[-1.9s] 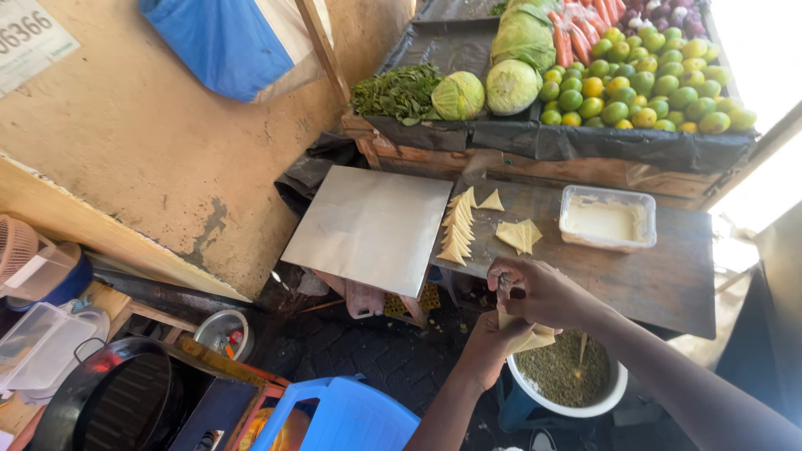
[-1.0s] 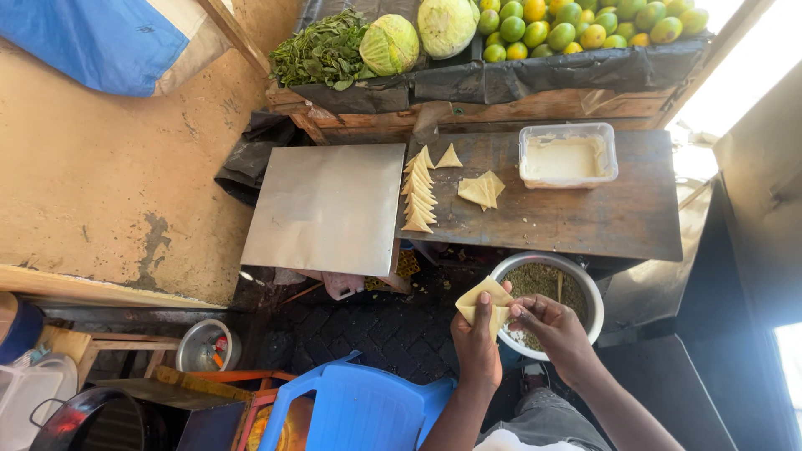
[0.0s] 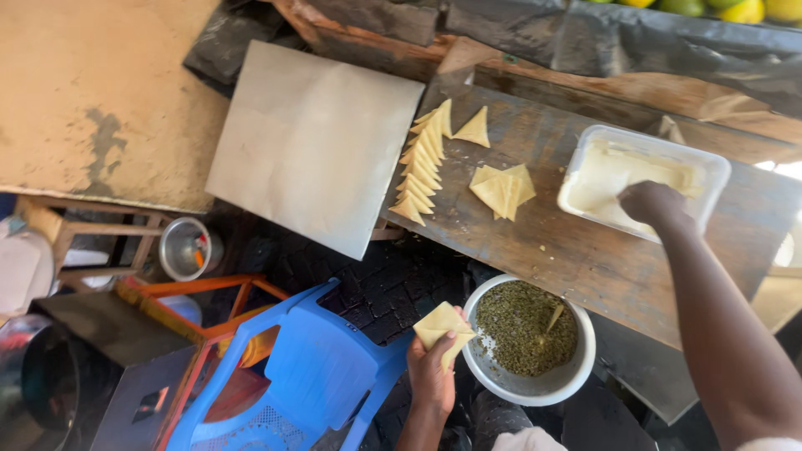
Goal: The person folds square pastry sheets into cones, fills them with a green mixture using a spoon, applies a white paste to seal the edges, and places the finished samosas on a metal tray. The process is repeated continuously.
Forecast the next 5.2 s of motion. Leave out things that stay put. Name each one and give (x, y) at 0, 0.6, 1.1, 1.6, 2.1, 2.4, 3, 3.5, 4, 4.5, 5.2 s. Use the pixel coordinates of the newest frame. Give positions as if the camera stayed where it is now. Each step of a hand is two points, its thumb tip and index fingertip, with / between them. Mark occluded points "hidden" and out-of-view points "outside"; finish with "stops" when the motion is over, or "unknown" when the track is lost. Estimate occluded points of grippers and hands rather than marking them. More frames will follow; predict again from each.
folded pastry samosa: (444, 330) (460, 345) outside outside (438, 430) (429, 428) outside outside outside outside outside
left hand: (454, 334)/(448, 310) (457, 359)/(473, 317) outside/(419, 436) outside/(415, 450) (438, 450)/(449, 425) outside/(445, 417) outside/(430, 433) outside outside outside outside
right hand: (632, 197)/(623, 186) (527, 374)/(492, 330) outside/(442, 430) outside/(432, 415) outside/(432, 406) outside/(424, 391) outside outside/(428, 442) outside outside outside

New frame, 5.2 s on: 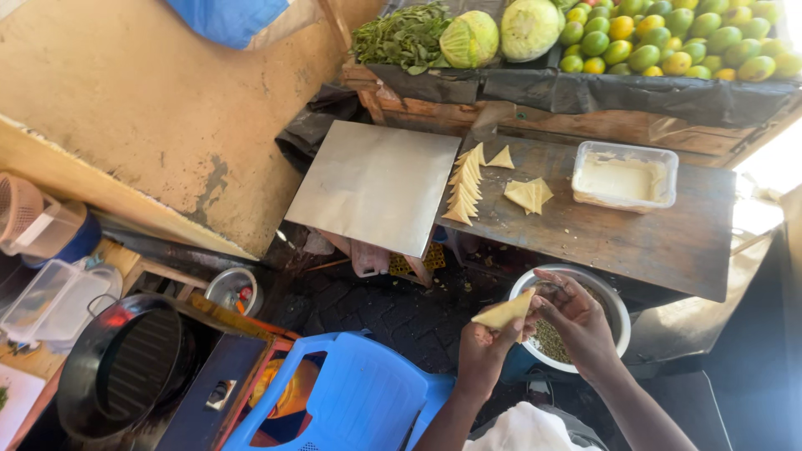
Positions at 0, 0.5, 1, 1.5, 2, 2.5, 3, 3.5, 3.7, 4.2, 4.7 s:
folded pastry samosa: (506, 312) (538, 330) (535, 333) (523, 310) (529, 304) (527, 301) (533, 264) (522, 204) (506, 181) (499, 161) (499, 161)
left hand: (519, 319)/(521, 301) (535, 312)/(540, 289) (529, 311)/(544, 298) (512, 282)/(526, 287) (514, 276)/(521, 268) (509, 273)/(526, 275) (517, 236)/(529, 242) (519, 194)/(520, 195) (474, 198)/(454, 200) (463, 297)/(458, 310) (467, 309)/(470, 311)
right hand: (536, 302)/(536, 274) (544, 308)/(550, 274) (543, 308)/(566, 254) (528, 325)/(551, 281) (552, 310)/(568, 270) (563, 303)/(569, 283) (565, 264)/(564, 237) (517, 221)/(517, 189) (508, 186)/(516, 177) (510, 168)/(506, 161) (522, 194)/(522, 192)

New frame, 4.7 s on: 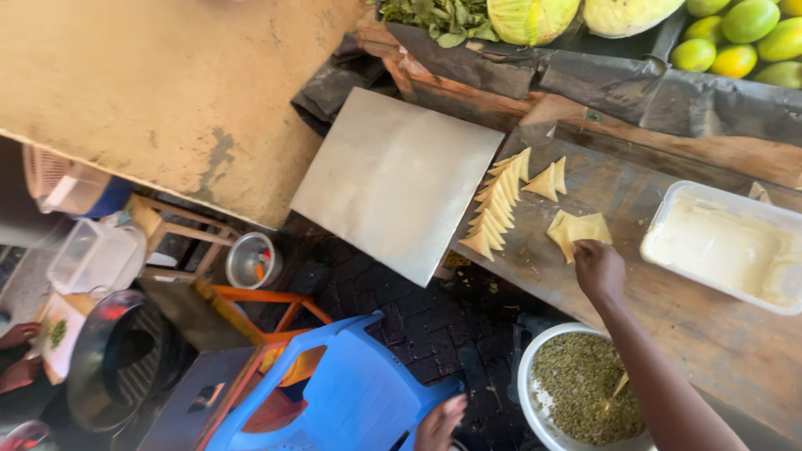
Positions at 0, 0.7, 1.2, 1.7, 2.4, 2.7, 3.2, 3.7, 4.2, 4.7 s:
folded pastry samosa: (584, 232) outside (481, 428) (480, 375) (490, 385) (508, 378) (599, 415) (614, 408) (527, 316) (601, 372)
small gold spoon: (617, 390) (617, 390) (617, 390) (595, 403) (576, 379) (591, 394) (636, 437) (641, 428) (609, 411) hidden
left hand: (463, 395)/(470, 389) outside (505, 450)/(498, 434) (527, 378)/(497, 349) (522, 386)/(500, 369) (529, 390)/(517, 373) (613, 449)/(612, 421) (627, 427)/(629, 401) (550, 337)/(542, 317) (627, 407)/(620, 369)
right hand: (577, 250)/(578, 246) outside outside/(532, 434) (610, 406)/(609, 400) (580, 381)/(572, 374) (597, 397)/(584, 388) outside/(653, 448) outside (615, 421)/(615, 410) (637, 446)/(622, 425)

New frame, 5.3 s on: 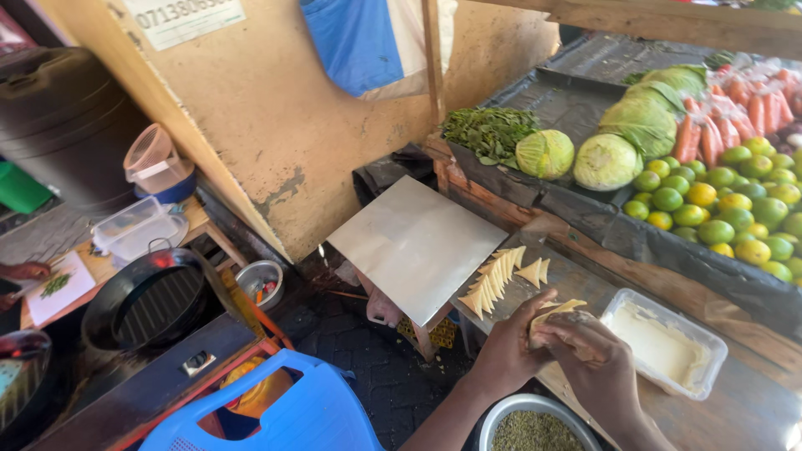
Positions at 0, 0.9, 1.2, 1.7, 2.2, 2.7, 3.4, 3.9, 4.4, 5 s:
folded pastry samosa: (554, 316) (524, 377) (517, 368) (495, 349) (536, 372) (543, 379) (479, 392) (536, 345) (538, 361) (510, 360)
left hand: (557, 353)/(548, 298) (537, 393)/(540, 389) (516, 362)/(526, 362) (499, 347)/(506, 342) (558, 375)/(558, 350) (553, 379)/(546, 366) (490, 395)/(484, 384) (543, 349)/(544, 334) (535, 367)/(547, 354) (510, 367)/(518, 355)
right hand: (551, 342)/(544, 326) (508, 360)/(510, 343) (540, 342)/(539, 318) (524, 371)/(525, 358) (562, 396)/(560, 390) (575, 385)/(581, 372) (631, 366)/(627, 351) (636, 367)/(617, 348) (587, 396)/(571, 345) (556, 389)/(540, 338)

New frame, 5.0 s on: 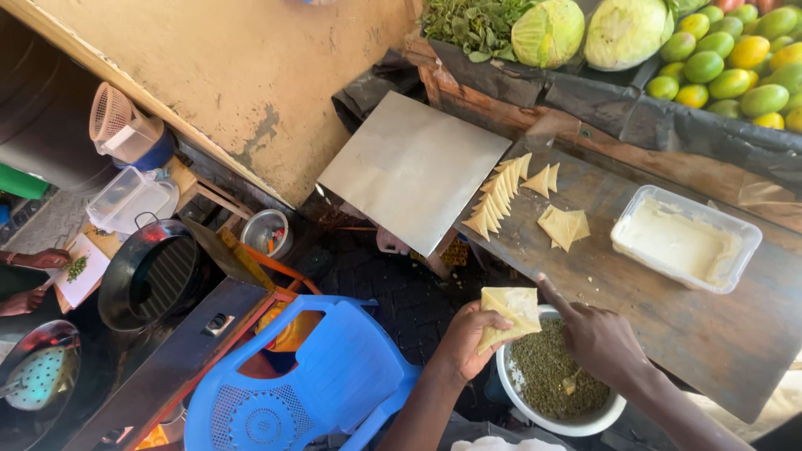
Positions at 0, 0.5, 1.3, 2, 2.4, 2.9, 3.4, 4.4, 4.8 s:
folded pastry samosa: (509, 313) (514, 318) (478, 318) (486, 319) (509, 320) (525, 333) (534, 341) (539, 357) (540, 350)
left hand: (508, 322)/(517, 304) (514, 331)/(527, 316) (474, 333)/(486, 306) (485, 329)/(491, 310) (509, 326)/(515, 312) (532, 334)/(539, 326) (528, 339)/(539, 326) (547, 366)/(550, 350) (539, 358)/(539, 342)
right hand: (566, 333)/(542, 279) (546, 355)/(529, 298) (537, 356)/(515, 299) (534, 338)/(523, 288) (552, 347)/(535, 324) (520, 339)/(526, 297) (537, 323)/(542, 272) (551, 333)/(544, 297) (557, 318)/(544, 277)

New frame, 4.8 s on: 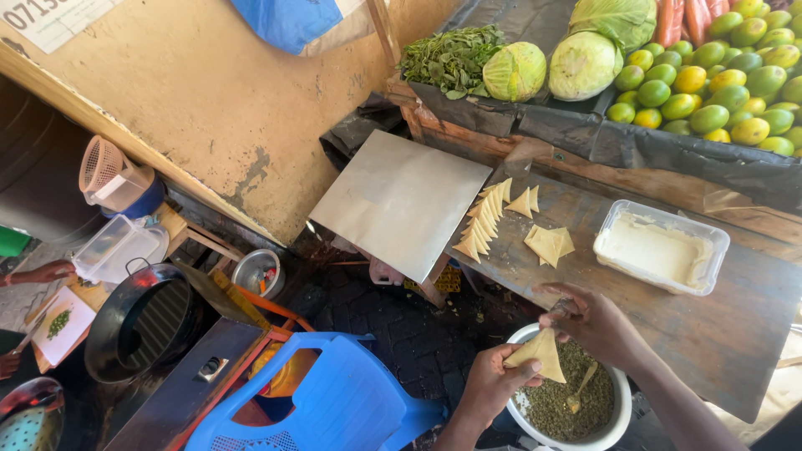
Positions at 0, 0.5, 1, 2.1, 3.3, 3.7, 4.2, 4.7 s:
folded pastry samosa: (539, 355) (518, 330) (522, 350) (534, 325) (532, 347) (532, 353) (536, 363) (534, 362)
left hand: (538, 361)/(538, 349) (527, 339)/(529, 328) (511, 354)/(521, 341) (510, 310)/(517, 307) (526, 323)/(529, 318) (527, 327)/(534, 321) (533, 345)/(529, 328) (536, 346)/(537, 344)
right hand: (553, 322)/(537, 284) (560, 330)/(562, 297) (547, 331)/(546, 304) (546, 329)/(545, 311) (542, 335)/(538, 323) (536, 336)/(538, 325) (541, 339)/(540, 334) (542, 332)/(540, 324)

